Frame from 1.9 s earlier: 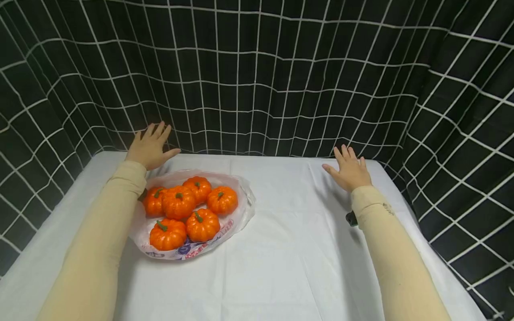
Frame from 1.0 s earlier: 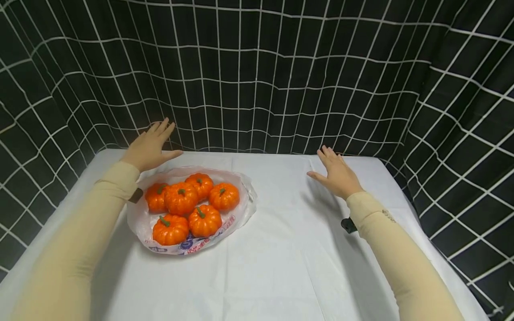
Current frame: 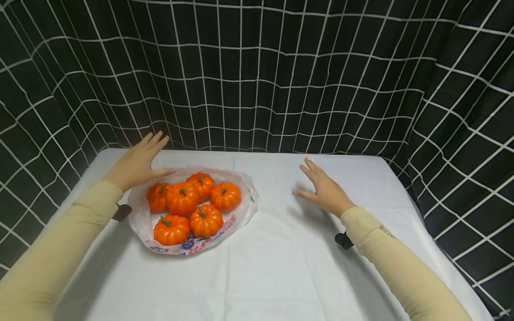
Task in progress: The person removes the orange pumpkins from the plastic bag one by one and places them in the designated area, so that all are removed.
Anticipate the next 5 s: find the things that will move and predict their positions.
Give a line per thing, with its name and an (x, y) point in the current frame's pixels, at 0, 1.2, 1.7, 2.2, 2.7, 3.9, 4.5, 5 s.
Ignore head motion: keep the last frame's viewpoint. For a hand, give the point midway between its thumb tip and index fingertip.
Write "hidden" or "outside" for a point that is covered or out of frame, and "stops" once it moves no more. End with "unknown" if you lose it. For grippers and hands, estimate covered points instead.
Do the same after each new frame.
left hand: (190, 154) (177, 169) (172, 175) (166, 181) (163, 182) (160, 185) stops
right hand: (305, 176) (277, 191) (267, 194) (258, 194) (248, 195) (237, 189) stops

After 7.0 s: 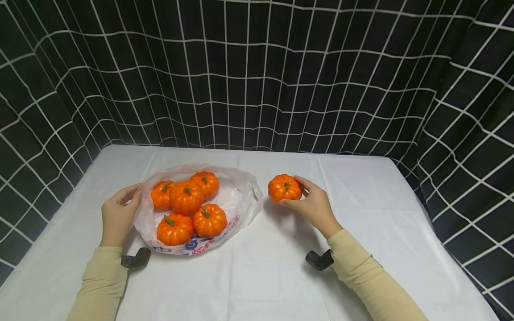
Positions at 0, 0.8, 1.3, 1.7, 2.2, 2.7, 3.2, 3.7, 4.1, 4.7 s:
small orange pumpkin: (284, 189) (292, 192) stops
right hand: (296, 186) (303, 188) (304, 189) (304, 189) (304, 189) (304, 186) (291, 180) (262, 184) (243, 184) (221, 188)

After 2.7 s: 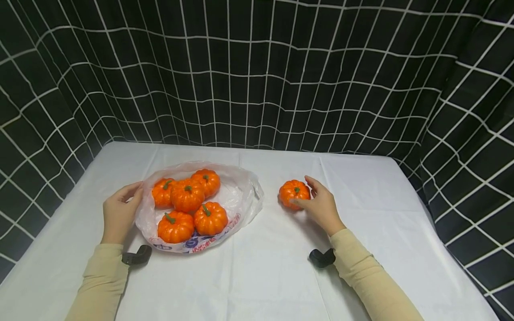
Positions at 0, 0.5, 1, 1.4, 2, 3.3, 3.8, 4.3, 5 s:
small orange pumpkin: (187, 195) (187, 195) (187, 195) (187, 195) (187, 195) (187, 194) (189, 193) (201, 184) (235, 185)
right hand: (306, 185) (293, 179) (263, 183) (244, 183) (223, 187) (206, 187) (208, 185) (218, 178) (249, 180)

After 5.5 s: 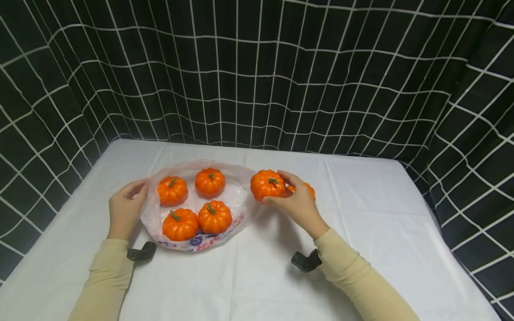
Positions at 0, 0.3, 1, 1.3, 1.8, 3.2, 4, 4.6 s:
small orange pumpkin: (267, 185) (285, 181) (314, 182) (324, 184) (341, 188) (345, 198) stops
right hand: (280, 182) (297, 179) (324, 178) (334, 179) (349, 183) (352, 192) (353, 193) (346, 186)

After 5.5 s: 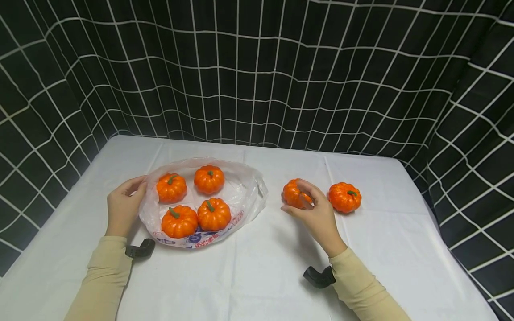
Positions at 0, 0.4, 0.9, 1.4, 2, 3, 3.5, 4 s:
small orange pumpkin: (214, 215) (214, 215) (214, 215) (214, 215) (214, 215) (214, 214) (223, 211) (257, 212)
right hand: (298, 191) (281, 191) (262, 196) (245, 199) (233, 204) (231, 206) (240, 204) (270, 206)

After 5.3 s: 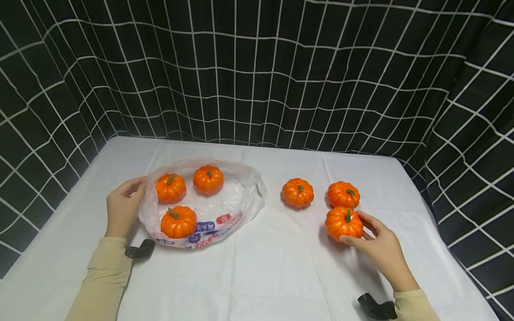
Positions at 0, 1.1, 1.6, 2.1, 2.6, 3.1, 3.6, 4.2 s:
small orange pumpkin: (344, 225) (387, 214) (389, 205) (386, 199) stops
right hand: (351, 216) (392, 206) (395, 198) (392, 193) (393, 195) (394, 196) (394, 182) (348, 183)

